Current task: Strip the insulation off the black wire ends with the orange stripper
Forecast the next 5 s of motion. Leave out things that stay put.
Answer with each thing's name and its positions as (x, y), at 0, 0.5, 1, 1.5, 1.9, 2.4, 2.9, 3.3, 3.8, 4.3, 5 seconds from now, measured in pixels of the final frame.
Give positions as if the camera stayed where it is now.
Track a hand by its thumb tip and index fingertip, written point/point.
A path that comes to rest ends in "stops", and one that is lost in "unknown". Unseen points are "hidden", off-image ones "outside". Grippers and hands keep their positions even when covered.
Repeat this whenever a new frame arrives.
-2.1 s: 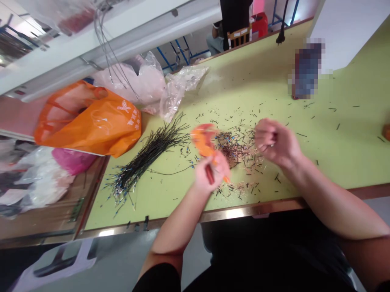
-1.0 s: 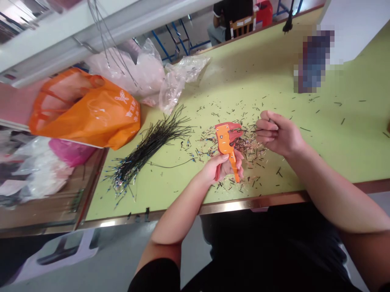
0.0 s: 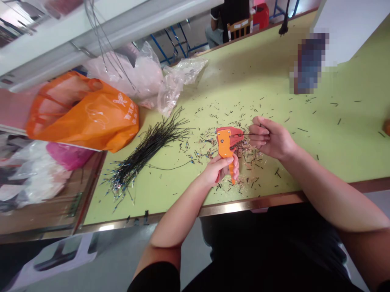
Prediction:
orange wire stripper: (226, 149) (224, 145) (198, 137) (224, 149) (227, 151) (226, 151) (226, 146) (225, 143) (220, 139) (220, 143) (228, 148)
short black wire: (249, 135) (252, 132) (272, 121) (245, 143) (242, 147) (242, 147) (240, 142) (240, 139) (250, 126) (256, 124) (247, 132)
left hand: (234, 159)/(234, 167) (227, 156)/(231, 167) (198, 136)/(205, 147) (219, 154)/(231, 161) (225, 159)/(235, 166) (230, 160)/(233, 168) (230, 144)/(232, 160) (218, 136)/(230, 155) (220, 145)/(226, 149) (215, 140)/(231, 153) (220, 152)/(234, 165)
right hand: (252, 118)/(269, 128) (252, 119)/(270, 129) (275, 100)/(291, 117) (240, 125)/(254, 136) (235, 132)/(252, 143) (235, 132)/(250, 142) (236, 132)/(244, 135) (236, 127)/(241, 132) (248, 111)/(248, 130) (250, 113)/(261, 126) (246, 118)/(258, 129)

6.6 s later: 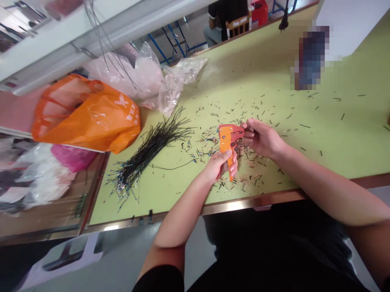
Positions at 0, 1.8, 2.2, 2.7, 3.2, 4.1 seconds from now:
orange wire stripper: (227, 145) (216, 137) (219, 138) (216, 141) (221, 145) (225, 146)
short black wire: (243, 131) hidden hidden (251, 124) (250, 132) (250, 132)
left hand: (232, 150)/(233, 163) (222, 146)/(227, 150) (224, 148)/(230, 152) (217, 147)/(227, 154) (222, 148)/(229, 157) (229, 154)/(232, 164)
right hand: (244, 120)/(250, 128) (311, 62)/(301, 68) (300, 74)/(290, 82) (248, 111)/(254, 119) (246, 116)/(260, 127) (251, 113)/(263, 125)

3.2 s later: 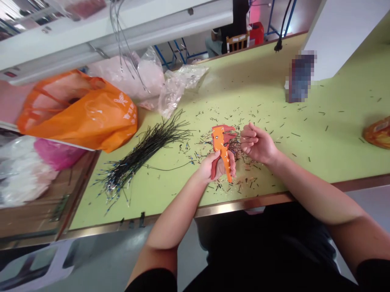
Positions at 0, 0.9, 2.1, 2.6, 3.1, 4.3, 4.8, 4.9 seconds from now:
orange wire stripper: (220, 148) (224, 149) (218, 144) (226, 150) stops
short black wire: (247, 137) (247, 137) (261, 131) (241, 148) (240, 148) (239, 147) stops
left hand: (221, 150)/(227, 160) (228, 156)/(230, 166) (220, 149)/(227, 160) (222, 155)/(236, 166) (224, 157)/(236, 168) (233, 159)/(235, 168) (232, 155)/(231, 165) (233, 155)/(230, 165)
right hand: (245, 123)/(256, 133) (248, 120)/(259, 131) (258, 115)/(271, 128) (239, 129)/(247, 137) (236, 133)/(249, 144) (235, 136)/(245, 147) (237, 135)/(241, 141) (236, 135)/(241, 142)

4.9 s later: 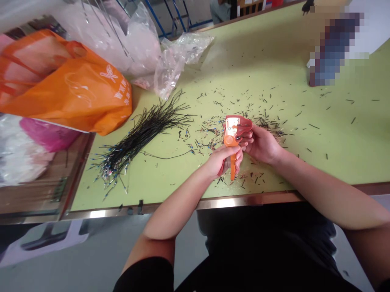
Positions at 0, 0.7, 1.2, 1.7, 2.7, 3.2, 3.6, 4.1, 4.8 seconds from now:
orange wire stripper: (232, 140) (232, 135) (231, 133) (216, 121) (232, 136) (232, 137) (231, 136) (228, 137) (227, 137)
short black wire: (246, 136) (244, 131) (244, 126) (256, 121) (251, 123) (251, 125) (249, 124) stops
left hand: (240, 148)/(236, 159) (243, 142)/(236, 152) (242, 141)/(236, 148) (224, 135)/(220, 137) (226, 136)/(240, 148) (228, 138)/(240, 150) (227, 137)/(239, 148) (230, 141)/(233, 152) (239, 143)/(232, 159)
right hand: (244, 124)/(251, 132) (243, 124)/(249, 129) (242, 121)/(247, 126) (256, 103)/(258, 121) (255, 105)/(259, 121) (258, 103)/(259, 122) (254, 108)/(255, 126) (255, 113)/(252, 129) (251, 117)/(253, 131)

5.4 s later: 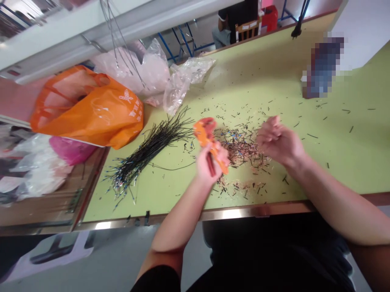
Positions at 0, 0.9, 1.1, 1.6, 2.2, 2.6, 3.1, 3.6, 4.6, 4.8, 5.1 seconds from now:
orange wire stripper: (207, 141) (230, 152) (230, 151) (233, 154) (230, 152) (230, 153) (232, 152) (228, 149) (228, 145) stops
short black wire: (270, 128) (245, 144) (244, 144) (246, 146) (244, 146) (243, 149) (244, 148) (243, 143) (260, 125) (250, 127) (247, 132)
left hand: (209, 138)/(214, 149) (223, 153)/(236, 168) (223, 154)/(237, 168) (229, 161)/(244, 170) (231, 160)/(239, 170) (233, 162)/(237, 172) (235, 160)/(239, 170) (231, 154)/(234, 166) (228, 150)/(235, 158) (223, 145)/(235, 154) (226, 149)/(238, 155)
right hand: (266, 118)/(276, 129) (244, 144)/(246, 152) (244, 144)/(247, 153) (244, 147)/(249, 155) (242, 145)/(245, 154) (241, 147)/(243, 154) (241, 147)/(242, 153) (240, 144)/(241, 152) (254, 124)/(255, 131) (251, 126)/(253, 134) (251, 130)/(251, 138)

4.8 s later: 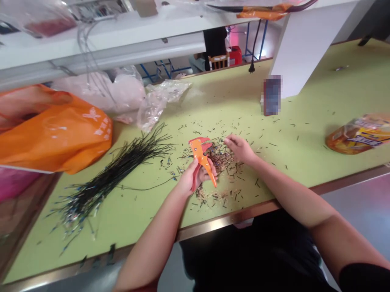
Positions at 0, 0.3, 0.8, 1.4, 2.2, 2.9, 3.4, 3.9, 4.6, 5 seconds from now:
orange wire stripper: (200, 157) (202, 158) (207, 160) (205, 162) (204, 161) (203, 160) (206, 163) stops
short black wire: (222, 140) (219, 144) (218, 147) stops
left hand: (198, 158)/(210, 165) (200, 161)/(213, 166) (204, 166)/(215, 172) (201, 165)/(213, 174) (199, 164)/(213, 173) (200, 163)/(215, 170) (207, 166)/(213, 176) (213, 166)/(212, 177) (213, 168)/(216, 174) (211, 167)/(215, 173)
right hand: (223, 139)/(226, 146) (221, 143)/(224, 150) (219, 147)/(222, 149) (221, 145)/(223, 147) (222, 144)/(224, 145) (219, 150)/(220, 149) (219, 150)/(222, 150) (219, 150)/(221, 151) (221, 150)/(217, 154) (220, 150)/(224, 155)

